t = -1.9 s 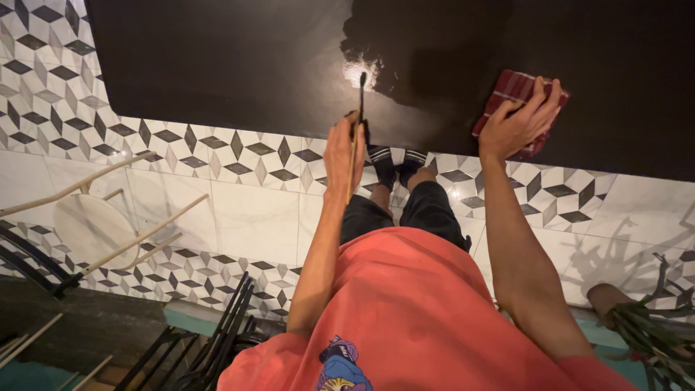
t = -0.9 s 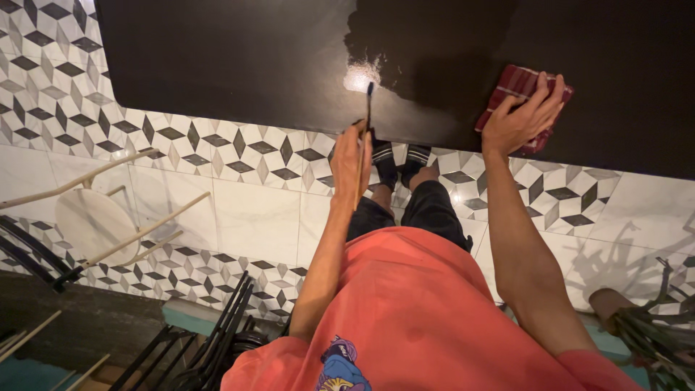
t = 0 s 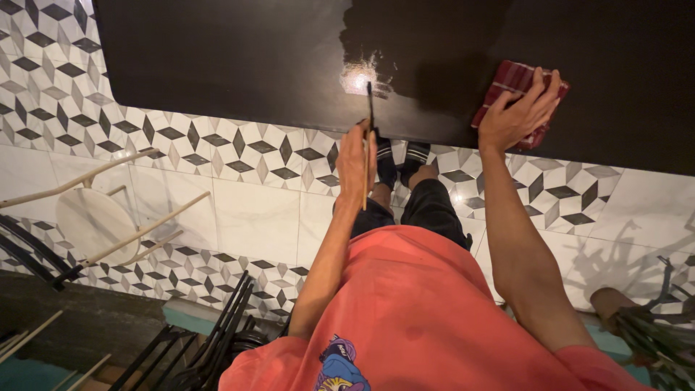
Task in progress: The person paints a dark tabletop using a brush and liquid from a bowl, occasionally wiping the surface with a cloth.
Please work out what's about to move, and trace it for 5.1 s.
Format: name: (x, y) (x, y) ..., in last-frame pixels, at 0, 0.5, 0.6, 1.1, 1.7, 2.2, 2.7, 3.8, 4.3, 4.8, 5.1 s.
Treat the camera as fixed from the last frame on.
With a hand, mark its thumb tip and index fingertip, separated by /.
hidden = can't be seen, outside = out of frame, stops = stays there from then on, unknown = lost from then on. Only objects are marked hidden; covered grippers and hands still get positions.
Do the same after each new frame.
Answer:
thin wooden-handled paintbrush: (368, 143) (373, 144) (372, 146) (386, 153) (394, 157) (416, 161) (415, 168) (380, 159) (399, 175) (405, 179) (420, 183)
left hand: (371, 136)/(368, 123) (376, 135)/(373, 125) (376, 139)/(373, 128) (389, 146)/(386, 134) (397, 151)/(395, 136) (421, 152)/(417, 146) (420, 156)/(417, 151) (383, 149)/(379, 142) (404, 167)/(401, 157) (410, 168)/(406, 163) (427, 174)/(422, 168)
right hand: (515, 96)/(539, 69) (514, 96)/(539, 70) (514, 96)/(539, 70) (510, 97)/(527, 68) (520, 109)/(535, 82) (516, 110)/(530, 82) stops

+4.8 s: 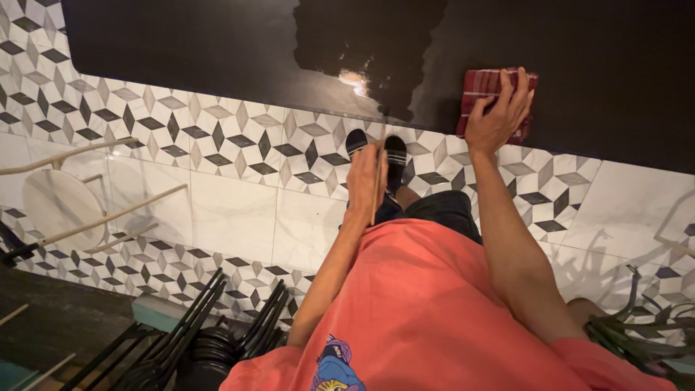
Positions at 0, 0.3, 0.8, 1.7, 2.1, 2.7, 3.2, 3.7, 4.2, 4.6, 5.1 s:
thin wooden-handled paintbrush: (379, 166) (394, 171) (386, 169) (343, 144) (357, 136) (341, 123) (320, 125) (304, 132) (305, 138) (329, 146) (332, 150)
folded red plaid cloth: (497, 104) (498, 104) (498, 104) (497, 103) (500, 101) (486, 107) stops
left hand: (384, 155)/(381, 149) (401, 162)/(397, 155) (392, 159)/(390, 150) (343, 132)/(340, 126) (363, 126)/(359, 117) (348, 109)/(343, 101) (325, 115)/(321, 103) (309, 123)/(305, 113) (307, 128)/(304, 118) (336, 136)/(332, 131) (338, 142)/(336, 130)
right hand: (491, 99)/(504, 72) (491, 99)/(504, 71) (492, 99)/(505, 71) (492, 98)/(504, 70) (495, 94)/(508, 68) (481, 101)/(494, 74) stops

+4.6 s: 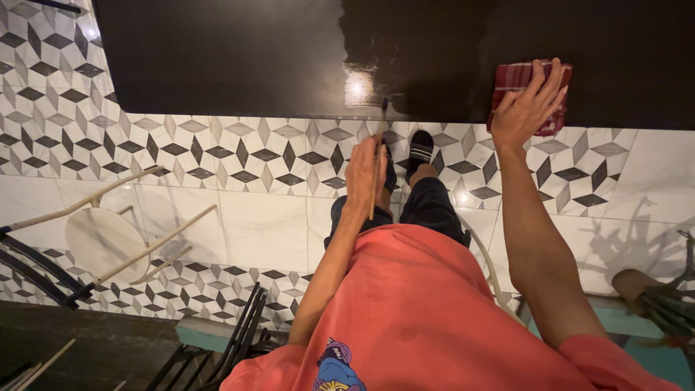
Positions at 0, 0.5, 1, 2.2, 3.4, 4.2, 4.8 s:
thin wooden-handled paintbrush: (378, 159) (381, 162) (365, 161) (370, 159) (370, 153) (401, 152) (399, 145)
left hand: (384, 148)/(379, 143) (386, 153)/(383, 142) (369, 150)/(365, 142) (376, 148)/(373, 139) (374, 143)/(369, 136) (408, 142)/(404, 137) (405, 134)/(400, 123)
right hand: (521, 93)/(536, 62) (521, 93)/(538, 61) (521, 93)/(537, 61) (521, 92)/(535, 59) (510, 88)/(529, 55) (513, 86)/(522, 53) (513, 85)/(521, 54)

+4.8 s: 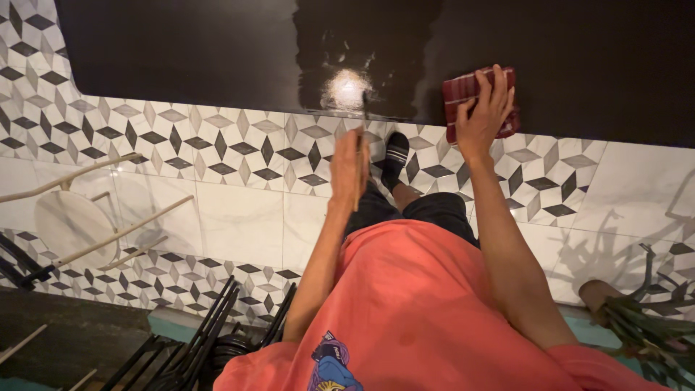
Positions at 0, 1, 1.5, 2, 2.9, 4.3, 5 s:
thin wooden-handled paintbrush: (359, 152) (358, 118) (363, 102) (367, 96) (347, 67) (366, 55) (398, 46)
folded red plaid cloth: (480, 104) (483, 108) (485, 109) (498, 117) (506, 123) (503, 126) (492, 113)
left hand: (366, 142)/(361, 131) (365, 105)/(358, 94) (369, 91)/(365, 82) (373, 83)/(365, 74) (352, 51)/(346, 45) (370, 41)/(366, 31) (404, 31)/(397, 24)
right hand: (472, 102)/(480, 73) (476, 103)/(486, 74) (478, 103)/(488, 74) (490, 110)/(501, 84) (501, 115)/(514, 91) (497, 118)/(510, 92) (485, 105)/(498, 79)

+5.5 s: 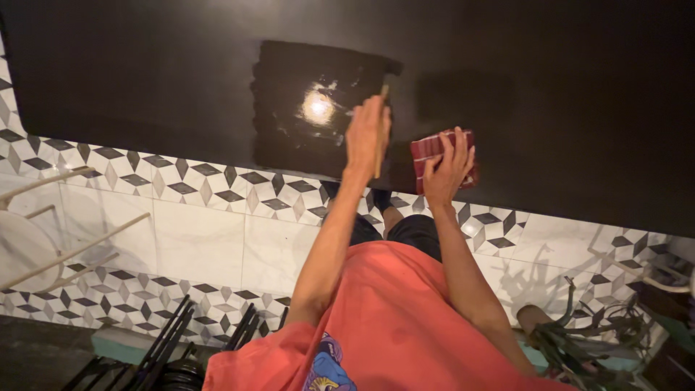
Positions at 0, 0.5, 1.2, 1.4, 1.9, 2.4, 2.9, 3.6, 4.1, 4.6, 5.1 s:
thin wooden-handled paintbrush: (381, 124) (386, 124) (364, 127) (342, 122) (340, 134) (346, 145) (361, 158) (329, 150) (352, 160) (359, 169) (347, 167)
folded red plaid cloth: (444, 161) (449, 155) (443, 150) (443, 151) (440, 151) stops
left hand: (386, 109)/(382, 105) (390, 111)/(385, 105) (366, 114)/(364, 108) (344, 114)/(340, 106) (343, 126)/(338, 120) (349, 136)/(345, 129) (365, 145)/(360, 139) (331, 142)/(325, 135) (356, 150)/(351, 144) (364, 158)/(359, 151) (350, 160)/(347, 152)
right hand: (438, 157)/(444, 134) (443, 150)/(449, 127) (437, 146)/(443, 122) (438, 146)/(443, 122) (434, 146)/(439, 121) stops

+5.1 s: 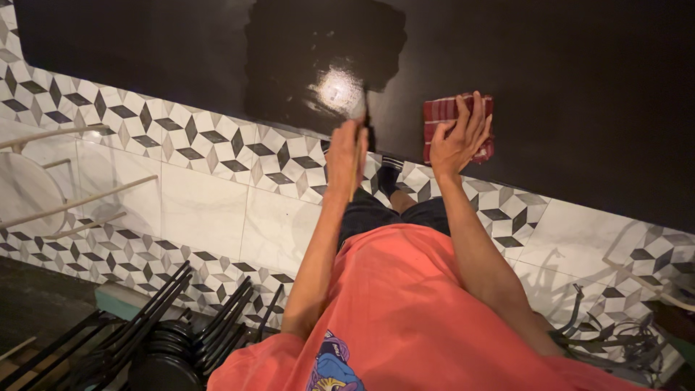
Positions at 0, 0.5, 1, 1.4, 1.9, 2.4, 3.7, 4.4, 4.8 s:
thin wooden-handled paintbrush: (359, 140) (349, 141) (341, 144) (341, 154) (347, 168) (354, 176) (325, 173) (329, 175) (313, 160)
left hand: (364, 132)/(361, 124) (354, 135)/(350, 124) (344, 137)/(340, 127) (344, 147)/(341, 137) (351, 160)/(346, 151) (359, 166)/(356, 155) (329, 164)/(326, 153) (333, 165)/(330, 156) (314, 149)/(310, 141)
right hand: (451, 123)/(461, 97) (451, 123)/(460, 98) (452, 123)/(460, 98) (451, 123)/(460, 98) (447, 125)/(455, 99) (450, 123)/(457, 98) (448, 121)/(452, 95) (441, 123)/(451, 95) (431, 127)/(450, 99)

